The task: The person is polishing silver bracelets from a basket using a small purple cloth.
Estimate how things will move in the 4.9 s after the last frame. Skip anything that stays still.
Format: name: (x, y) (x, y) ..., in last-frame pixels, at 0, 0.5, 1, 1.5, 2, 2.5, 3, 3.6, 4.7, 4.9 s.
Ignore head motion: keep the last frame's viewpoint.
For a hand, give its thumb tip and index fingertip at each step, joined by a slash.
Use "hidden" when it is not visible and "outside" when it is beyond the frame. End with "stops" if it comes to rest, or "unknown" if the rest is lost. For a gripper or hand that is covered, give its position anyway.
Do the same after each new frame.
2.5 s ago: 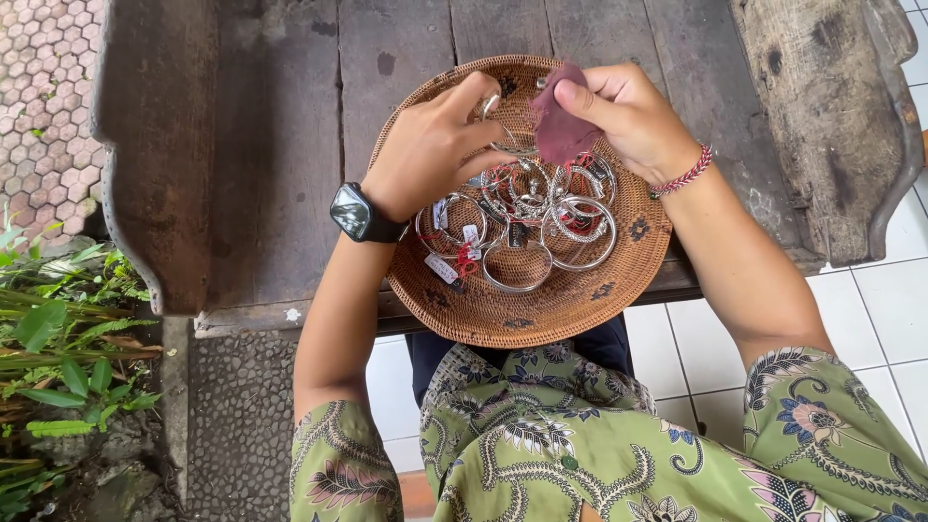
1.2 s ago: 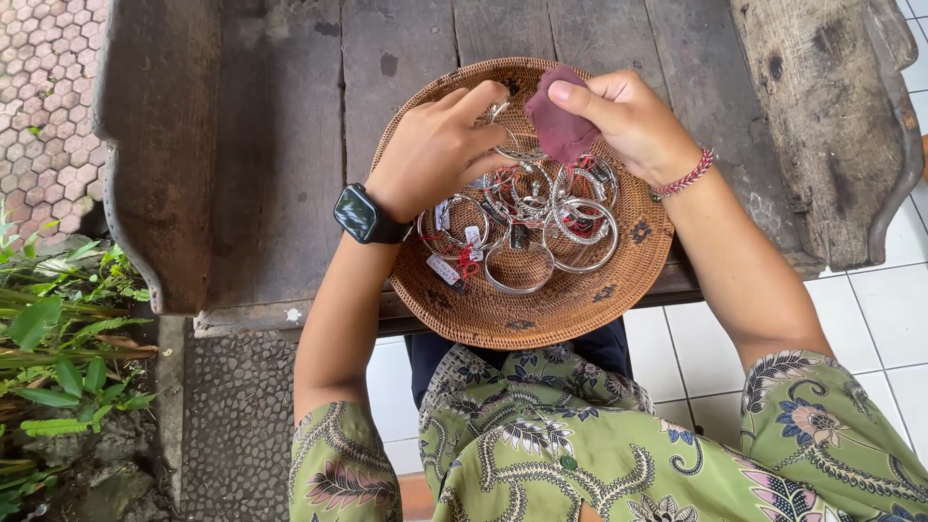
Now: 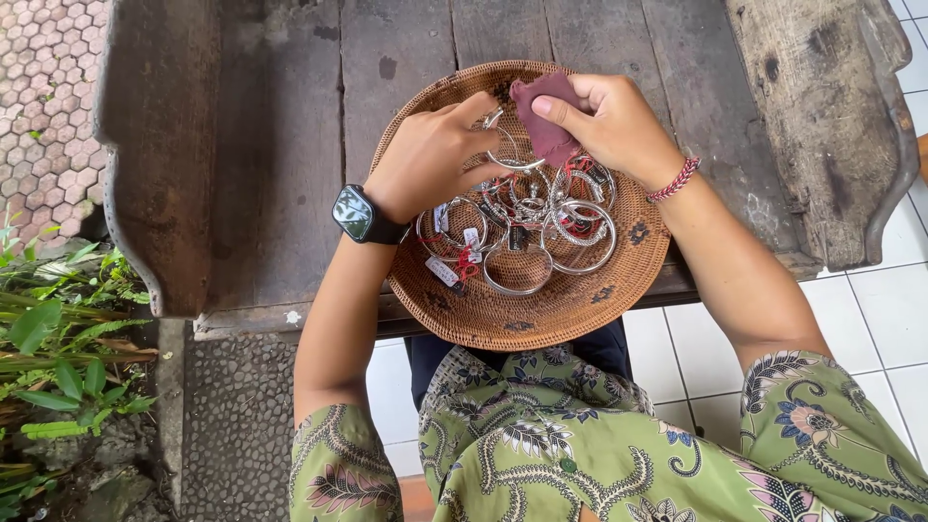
small purple polishing cloth: (550, 120) (545, 125) (539, 111) (540, 110) (538, 132) (537, 147) (545, 140) (555, 131) (545, 132) (549, 141)
left hand: (513, 172)/(494, 151) (512, 158)/(484, 143) (508, 150)/(480, 158) (499, 139)/(476, 179) (507, 144)/(473, 189) (507, 139)/(474, 190) (504, 149)/(492, 178) (494, 133)/(483, 162) (492, 130)/(474, 154) (487, 121)/(467, 147)
right hand: (536, 104)/(532, 106) (539, 127)/(523, 73) (538, 122)/(523, 92) (541, 114)/(522, 104) (534, 136)/(520, 127) (528, 139)/(522, 147) (536, 134)/(522, 140) (546, 119)/(525, 109) (537, 122)/(535, 136) (538, 130)/(518, 108)

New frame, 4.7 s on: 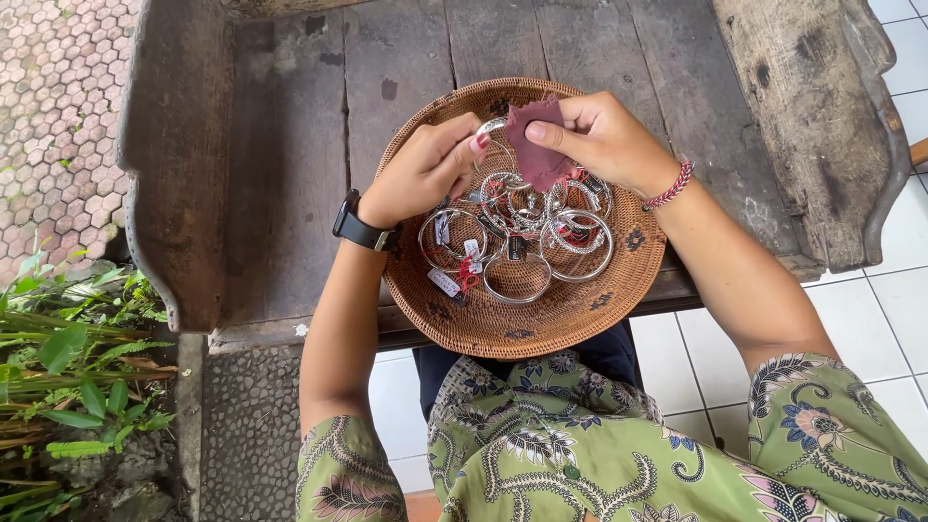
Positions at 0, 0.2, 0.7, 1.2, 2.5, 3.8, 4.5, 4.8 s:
small purple polishing cloth: (538, 142) (542, 150) (538, 165) (537, 166) (541, 131) (541, 141) (547, 137) (539, 149)
wide silver cuff bracelet: (502, 138) (503, 133) (505, 146) (505, 148) (504, 124) (504, 120) (500, 111) (506, 143)
left hand: (484, 141)/(468, 165) (479, 133)/(462, 158) (485, 144)/(481, 166) (487, 148)/(482, 166) (478, 132)/(477, 152) (481, 131)/(469, 154) (473, 124)/(471, 141) (499, 157)/(482, 176)
right hand: (529, 133)/(529, 146) (531, 140)/(511, 120) (524, 150)/(506, 140) (519, 152)/(511, 151) (535, 121)/(517, 121) (533, 132)/(516, 116) (539, 128)/(520, 92) (528, 140)/(521, 148)

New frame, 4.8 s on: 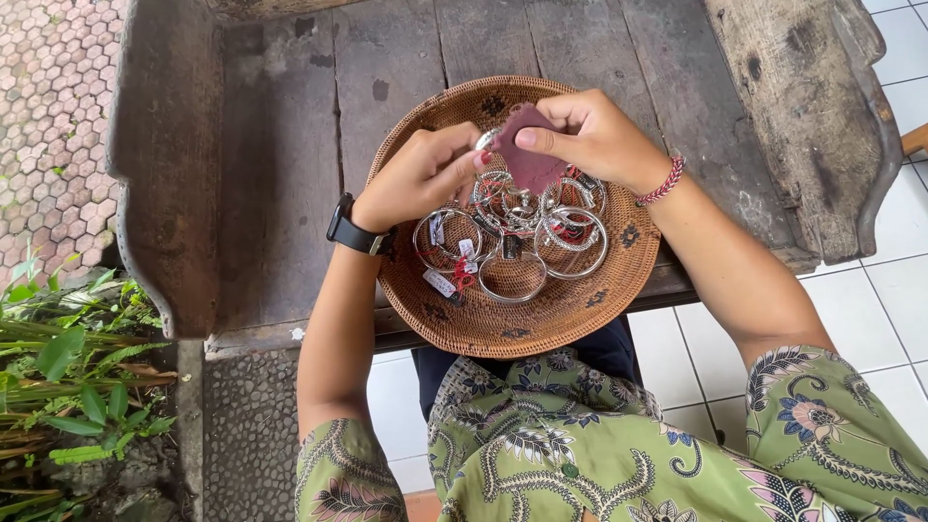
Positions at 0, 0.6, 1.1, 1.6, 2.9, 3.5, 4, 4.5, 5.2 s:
small purple polishing cloth: (531, 148) (534, 134) (529, 157) (539, 134) (539, 166) (529, 180) (526, 176) (540, 163) (538, 167)
wide silver cuff bracelet: (497, 142) (492, 112) (501, 158) (500, 128) (502, 180) (497, 192) (498, 183) (502, 170) (500, 171)
left hand: (490, 157)/(474, 176) (466, 123)/(462, 141) (494, 175)/(477, 188) (486, 159)/(475, 169) (496, 204)/(475, 214) (499, 204)/(486, 221) (498, 198)/(485, 211) (492, 182)/(477, 208) (494, 174)/(491, 196)
right hand: (519, 139)/(512, 147) (524, 125)/(505, 101) (514, 156)/(506, 161) (532, 119)/(519, 117) (530, 163)/(515, 170) (518, 177)/(515, 190) (511, 177)/(516, 191) (521, 155)/(515, 176) (514, 158)/(519, 191)

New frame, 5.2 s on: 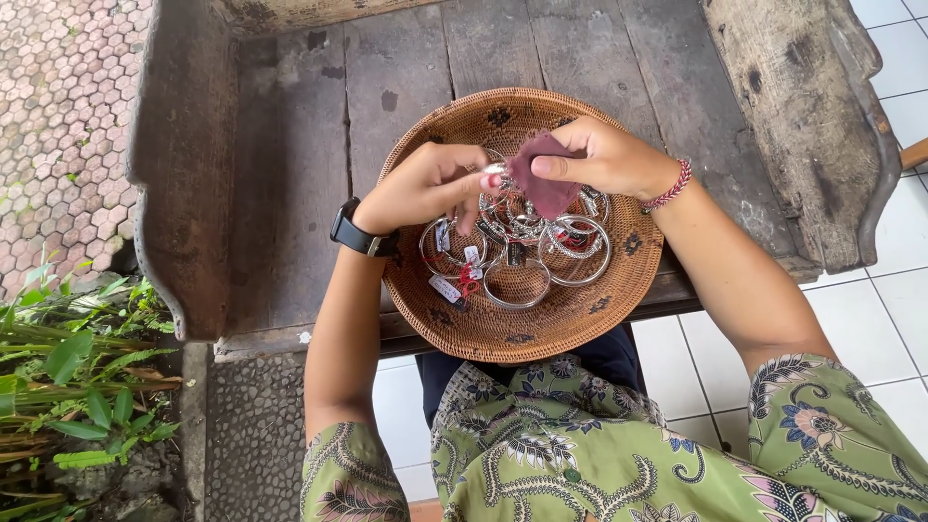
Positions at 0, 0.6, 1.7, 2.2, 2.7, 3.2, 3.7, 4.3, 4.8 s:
small purple polishing cloth: (544, 174) (530, 184) (532, 167) (532, 166) (542, 148) (538, 158) (536, 165) (535, 159) (535, 145)
wide silver cuff bracelet: (506, 177) (505, 184) (505, 181) (504, 169) (493, 140) (500, 155) (498, 157) (504, 167) (501, 152)
left hand: (500, 180)/(497, 201) (501, 193)/(494, 209) (500, 190)/(493, 206) (495, 173)/(490, 188) (484, 145)/(491, 162) (498, 165)/(484, 191) (492, 163)/(482, 191) (500, 175)/(479, 201) (498, 162)/(479, 191)
right hand: (520, 165)/(525, 197) (511, 182)/(534, 204) (522, 160)/(521, 179) (518, 163)/(517, 180) (544, 126)/(523, 140) (521, 143)/(517, 165) (516, 163)/(514, 177) (521, 156)/(515, 168) (520, 139)/(519, 150)

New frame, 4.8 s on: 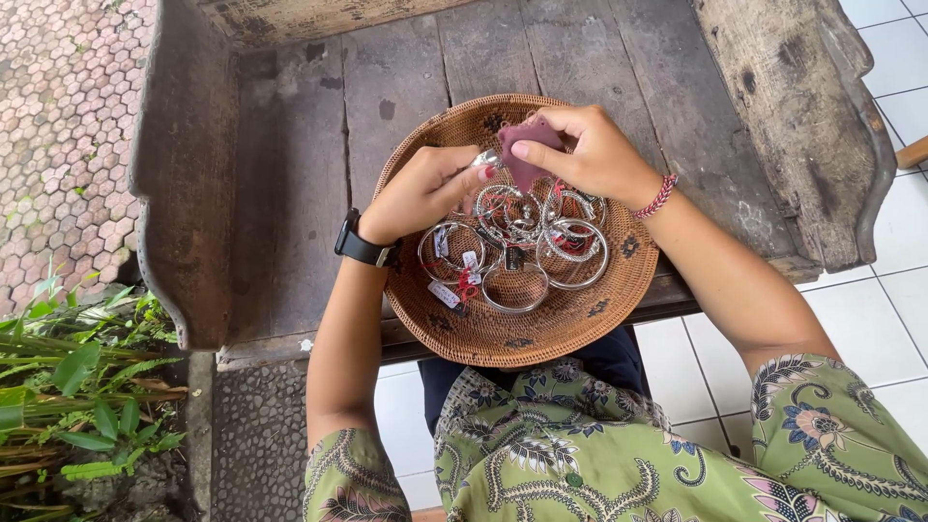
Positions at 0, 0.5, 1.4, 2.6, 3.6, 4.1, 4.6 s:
small purple polishing cloth: (529, 152) (533, 169) (534, 170) (533, 179) (533, 163) (532, 164) (525, 166)
wide silver cuff bracelet: (496, 160) (501, 181) (495, 167) (490, 173) (499, 175) (496, 168) (488, 146)
left hand: (493, 169)/(476, 198) (499, 193)/(476, 217) (495, 173)/(477, 196) (491, 177)/(471, 204) (495, 187)/(482, 203) (494, 179)/(482, 199) (469, 147)/(480, 151)
right hand: (514, 147)/(514, 157) (520, 152)/(531, 174) (521, 155)/(530, 169) (517, 163)/(527, 183) (520, 153)/(525, 166) (518, 152)/(522, 164) (509, 154)/(508, 142)

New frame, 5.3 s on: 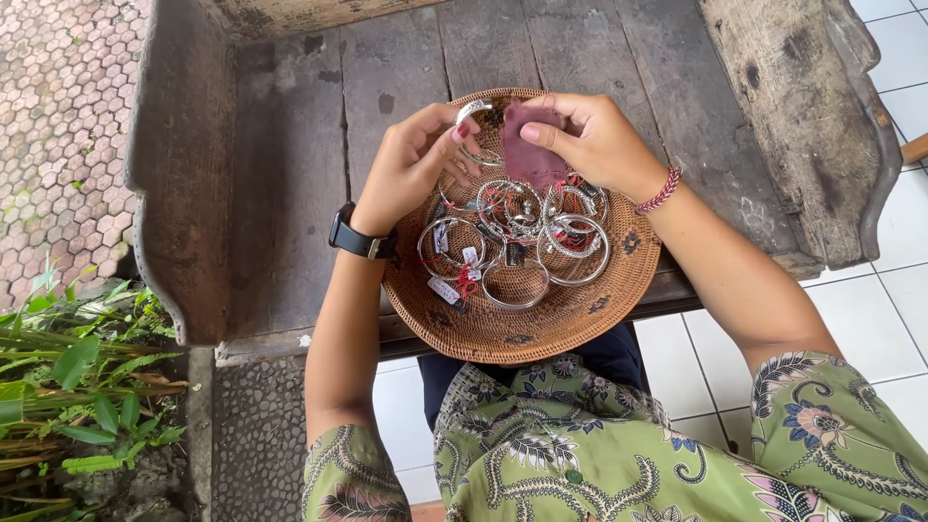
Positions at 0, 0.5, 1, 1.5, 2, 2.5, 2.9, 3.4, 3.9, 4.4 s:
small purple polishing cloth: (532, 145) (533, 141) (532, 149) (530, 173) (536, 149) (529, 185) (532, 161) (520, 183) (529, 156) (524, 182)
wide silver cuff bracelet: (487, 128) (491, 132) (488, 135) (500, 163) (505, 156) (509, 184) (512, 159) (504, 172) (499, 147) (498, 172)
left hand: (464, 131)/(477, 133) (476, 149)/(483, 146) (468, 136)/(476, 139) (485, 163)/(502, 165) (482, 154)/(495, 158) (494, 190)/(504, 183) (500, 189)/(503, 183) (486, 165)/(501, 167) (478, 151)/(499, 142) (479, 159)/(500, 153)
right hand: (523, 132)/(510, 116) (529, 119)/(527, 133) (526, 139)/(507, 116) (512, 155)/(507, 154) (529, 130)/(516, 130) (509, 182)/(502, 158) (519, 145)/(514, 134) (507, 166)/(516, 163) (524, 131)/(515, 120) (512, 152)/(522, 162)

